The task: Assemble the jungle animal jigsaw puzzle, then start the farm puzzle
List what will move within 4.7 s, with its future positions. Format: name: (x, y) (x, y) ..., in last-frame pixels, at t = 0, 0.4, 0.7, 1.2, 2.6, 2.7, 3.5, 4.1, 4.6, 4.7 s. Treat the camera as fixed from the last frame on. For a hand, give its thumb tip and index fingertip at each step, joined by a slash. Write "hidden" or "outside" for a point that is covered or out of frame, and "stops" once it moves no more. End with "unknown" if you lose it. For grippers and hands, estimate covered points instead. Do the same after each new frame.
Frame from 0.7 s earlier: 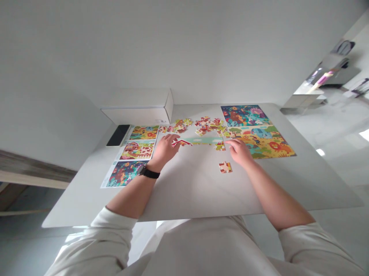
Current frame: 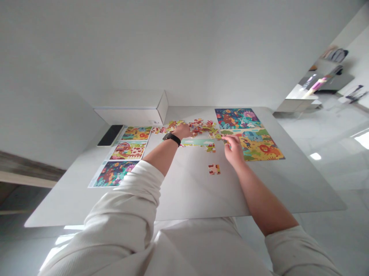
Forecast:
brown and yellow fence puzzle piece: hidden (183, 127) (198, 145) (203, 150) (216, 180) (217, 180) (215, 179) stops
left hand: (195, 137)/(191, 133) (185, 133)/(182, 130) (197, 145)/(191, 143) (200, 149)/(195, 148) (211, 177)/(217, 175) (211, 178)/(217, 177) (210, 178)/(216, 175) (203, 163)/(208, 159) (188, 155)/(193, 153) (188, 155)/(193, 154)
right hand: (227, 145)/(221, 138) (224, 145)/(220, 139) (209, 148)/(211, 140) (207, 150)/(209, 148) (219, 183)/(215, 180) (219, 183)/(215, 180) (220, 181)/(214, 179) (221, 151)/(215, 148) (221, 130)/(217, 129) (219, 132)/(215, 130)

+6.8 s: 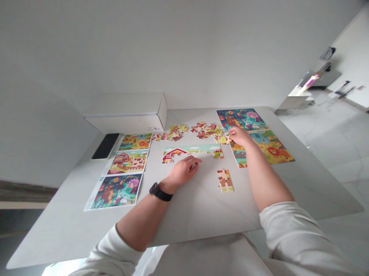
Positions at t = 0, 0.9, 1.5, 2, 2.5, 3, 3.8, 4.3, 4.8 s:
left hand: (197, 165)/(202, 163) (204, 145)/(205, 137) (196, 143)/(196, 139) (204, 143)/(204, 138) (203, 139)/(202, 134) (205, 141)/(207, 136) (175, 139)/(178, 133) (161, 142)/(163, 137) (172, 140)/(174, 137)
right hand: (231, 136)/(227, 134) (212, 137)/(209, 132) (215, 136)/(216, 131) (220, 136)/(215, 135) (220, 135)/(214, 134) (213, 138)/(208, 135) stops

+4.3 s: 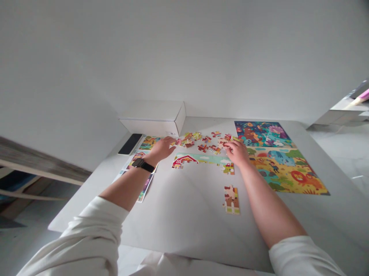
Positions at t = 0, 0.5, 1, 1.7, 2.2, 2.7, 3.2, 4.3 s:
left hand: (174, 147)/(177, 142) (185, 147)/(187, 143) (182, 146)/(182, 141) (177, 147)/(175, 142) (175, 149)/(175, 139) (180, 148)/(184, 142) (183, 149)/(187, 143) (193, 148)/(195, 144)

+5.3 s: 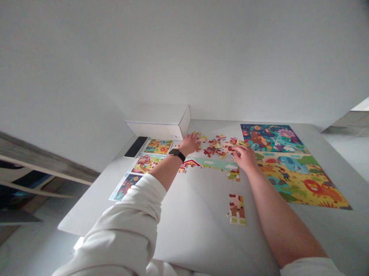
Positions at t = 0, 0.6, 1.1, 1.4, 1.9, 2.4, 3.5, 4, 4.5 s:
left hand: (199, 142)/(198, 133) (199, 141)/(197, 137) (201, 140)/(198, 137) (198, 138)/(199, 137) (191, 145)/(191, 144) (212, 151)/(208, 145) (213, 153)/(216, 148) (207, 151)/(206, 142) (201, 147)/(205, 141)

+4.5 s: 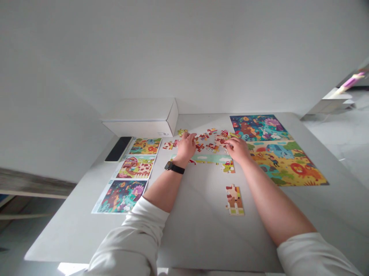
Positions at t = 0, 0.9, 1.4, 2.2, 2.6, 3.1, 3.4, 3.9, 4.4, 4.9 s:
green and brown fence puzzle piece: hidden (191, 136) (206, 145) (216, 173) (218, 175) (220, 175) (219, 178) (221, 205) (224, 208) (224, 208)
left hand: (192, 142)/(196, 135) (197, 135)/(190, 128) (207, 146)/(200, 140) (213, 176)/(208, 168) (214, 179)/(210, 170) (211, 175)/(211, 171) (216, 185)/(217, 174) (220, 210)/(225, 202) (221, 213)/(226, 207) (220, 212)/(227, 206)
right hand: (227, 144)/(223, 144) (227, 144)/(223, 144) (226, 140)/(222, 133) (221, 173)/(221, 167) (224, 170)/(222, 165) (225, 173)/(224, 169) (223, 175)/(223, 171) (228, 169)/(229, 170) (225, 177)/(228, 179) (225, 179)/(226, 180)

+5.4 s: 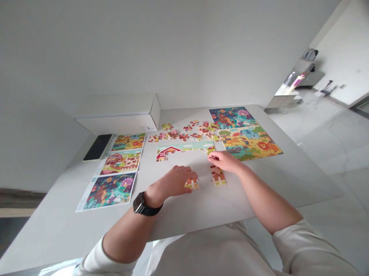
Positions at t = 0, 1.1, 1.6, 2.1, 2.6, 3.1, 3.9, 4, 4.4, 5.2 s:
yellow-green fence puzzle piece: hidden (221, 137) (215, 130) (214, 136) (216, 134) (204, 150) (206, 165) (207, 167) (210, 177) (212, 181)
left hand: (190, 190)/(196, 181) (192, 161)/(194, 163) (194, 161)/(194, 163) (193, 160)/(194, 163) (194, 161)/(194, 162) (194, 158)/(193, 159) (202, 174)/(203, 165) (202, 174)/(206, 169) (204, 182)/(211, 179) (205, 187)/(213, 186)
right hand: (209, 161)/(209, 163) (221, 141)/(217, 135) (211, 134)/(210, 127) (217, 140)/(214, 135) (216, 136)/(219, 135) (207, 150)/(212, 148) (207, 163)/(208, 160) (207, 166)/(208, 162) (208, 158)/(210, 157) (206, 166)/(208, 166)

